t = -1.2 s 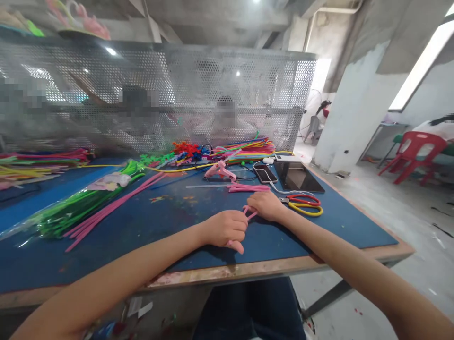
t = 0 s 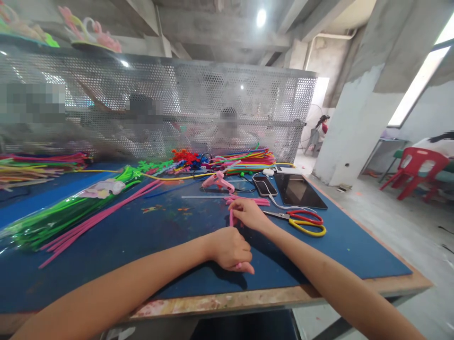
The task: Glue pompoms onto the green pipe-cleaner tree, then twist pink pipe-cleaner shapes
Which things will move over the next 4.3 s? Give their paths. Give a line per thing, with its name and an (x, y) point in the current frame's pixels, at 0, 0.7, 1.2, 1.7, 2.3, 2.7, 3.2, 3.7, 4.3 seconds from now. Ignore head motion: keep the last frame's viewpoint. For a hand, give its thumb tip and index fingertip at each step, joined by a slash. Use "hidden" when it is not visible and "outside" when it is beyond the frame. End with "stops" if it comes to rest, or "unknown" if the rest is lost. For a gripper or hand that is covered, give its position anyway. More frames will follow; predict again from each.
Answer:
folded pink pipe cleaner: (231, 219) (233, 220) (237, 231) (236, 232) (232, 230) (228, 228) (229, 230) stops
left hand: (256, 274)/(239, 262) (250, 292)/(234, 264) (248, 334)/(235, 282) (250, 336)/(236, 284) (254, 327)/(237, 280) (255, 315)/(238, 276) (259, 317)/(241, 277) (259, 312)/(241, 276) (257, 320)/(240, 278)
right hand: (233, 214)/(228, 214) (242, 212)/(230, 208) (245, 224)/(229, 221) (241, 220)/(236, 221) (230, 215)/(228, 219) (221, 213)/(219, 218) (221, 214)/(219, 222) (220, 217)/(219, 223) (222, 218)/(227, 226)

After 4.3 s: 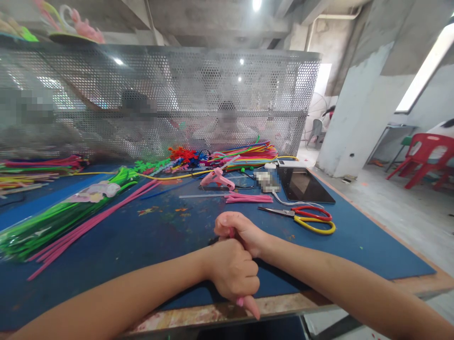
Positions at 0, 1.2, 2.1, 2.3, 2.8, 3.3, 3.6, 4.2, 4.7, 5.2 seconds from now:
folded pink pipe cleaner: (230, 235) (230, 226) (293, 186) (305, 189) (293, 188) (283, 180) (259, 185) hidden hidden hidden
left hand: (261, 334)/(241, 285) (268, 309)/(245, 283) (265, 285)/(257, 274) stops
right hand: (219, 222)/(225, 230) (227, 212)/(231, 215) (295, 182)/(296, 181) (299, 196)/(303, 197) (296, 190)/(298, 190) (286, 177)/(287, 179) (257, 183)/(260, 185) (248, 203)/(246, 192) (253, 197)/(247, 196) (252, 198)/(252, 202)

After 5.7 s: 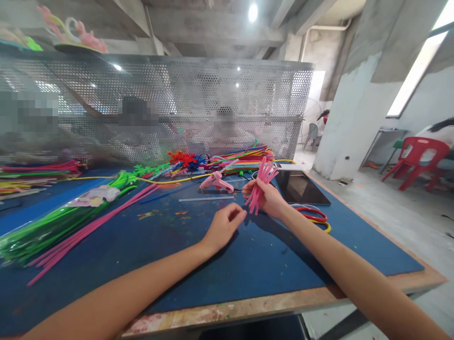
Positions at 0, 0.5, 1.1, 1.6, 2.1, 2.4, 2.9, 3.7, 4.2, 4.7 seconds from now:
bunch of short pink pipe cleaners: (260, 186) (255, 191) (251, 198) (249, 202) (245, 203) (248, 199) (247, 200) (249, 199) (246, 204) (242, 205)
left hand: (248, 215)/(245, 221) (245, 208)/(244, 212) (249, 219)/(245, 214) (248, 221)/(242, 217) (243, 206)/(238, 201) (233, 203)/(229, 198) (236, 199)/(236, 208) (241, 206)/(233, 202) (245, 212)/(240, 209) (247, 211)/(244, 213)
right hand: (254, 179)/(247, 189) (248, 183)/(245, 196) (244, 188)/(241, 200) (242, 193)/(239, 205) (236, 201)/(238, 209) (241, 193)/(240, 203) (242, 192)/(244, 203) (243, 191)/(246, 194) (239, 197)/(242, 201) (238, 197)/(244, 203)

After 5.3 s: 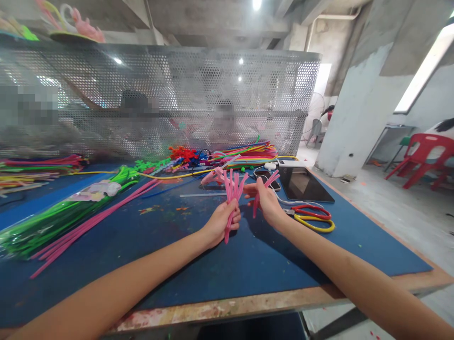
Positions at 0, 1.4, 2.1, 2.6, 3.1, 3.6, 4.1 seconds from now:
bunch of short pink pipe cleaners: (236, 200) (241, 204) (247, 202) stops
long pink pipe cleaner: hidden (126, 158) (266, 179) (251, 196) (244, 218) (240, 218) (239, 217)
left hand: (241, 199)/(237, 211) (131, 164)/(131, 161) (234, 205)/(239, 208) (220, 192)/(219, 193) (236, 204)/(235, 204) (232, 199)/(231, 199) (230, 198)/(229, 200)
right hand: (256, 177)/(244, 191) (248, 199)/(246, 189) (270, 169)/(267, 172) (263, 175)/(266, 179) (235, 203)/(238, 208) (240, 213)/(240, 219) (241, 217)/(241, 222)

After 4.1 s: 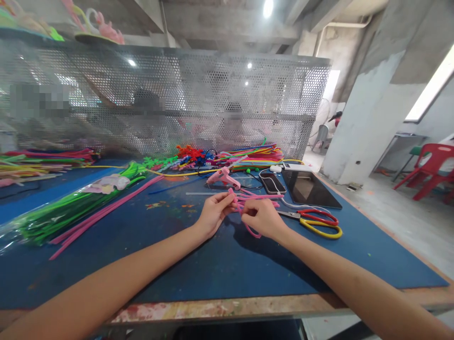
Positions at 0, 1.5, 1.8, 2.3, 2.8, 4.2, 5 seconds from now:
long pink pipe cleaner: (245, 216) (256, 189) (257, 191) (256, 192) (256, 190) (265, 185) (272, 187)
left hand: (237, 196)/(236, 198) (244, 201)/(244, 201) (242, 205)/(238, 198) (242, 213)/(243, 215) (239, 211)/(238, 201) (245, 207)/(247, 205) (246, 204)/(247, 204)
right hand: (246, 216)/(246, 221) (273, 172)/(272, 176) (274, 173)/(273, 177) (271, 173)/(269, 175) (270, 173)/(268, 175) (244, 195)/(250, 207) (246, 195)/(255, 207)

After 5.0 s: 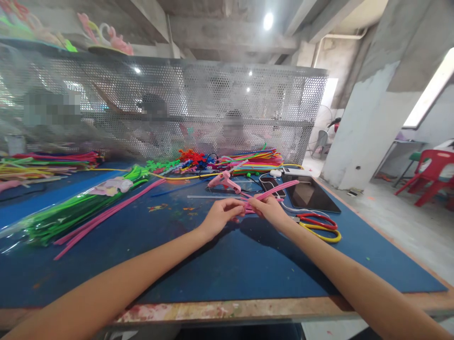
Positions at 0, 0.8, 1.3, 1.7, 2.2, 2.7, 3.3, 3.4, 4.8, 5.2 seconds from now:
long pink pipe cleaner: (272, 191) (257, 185) (244, 219) (221, 214) (218, 223) (214, 204) (220, 270) (210, 257) (217, 217) (229, 225)
left hand: (247, 207)/(248, 207) (237, 203)/(239, 196) (239, 217)/(244, 219) (240, 224)/(241, 229) (236, 199)/(235, 205) (237, 212)/(239, 211) (236, 234)/(229, 238) (240, 229)/(232, 235) (234, 194)/(232, 195) (238, 198)/(238, 200)
right hand: (246, 198)/(255, 210) (242, 203)/(247, 214) (240, 222)/(243, 232) (246, 231)/(249, 235) (246, 195)/(247, 201) (241, 209)/(247, 219) (244, 232)/(237, 233) (247, 228)/(238, 226) (240, 205)/(244, 203) (235, 213)/(237, 215)

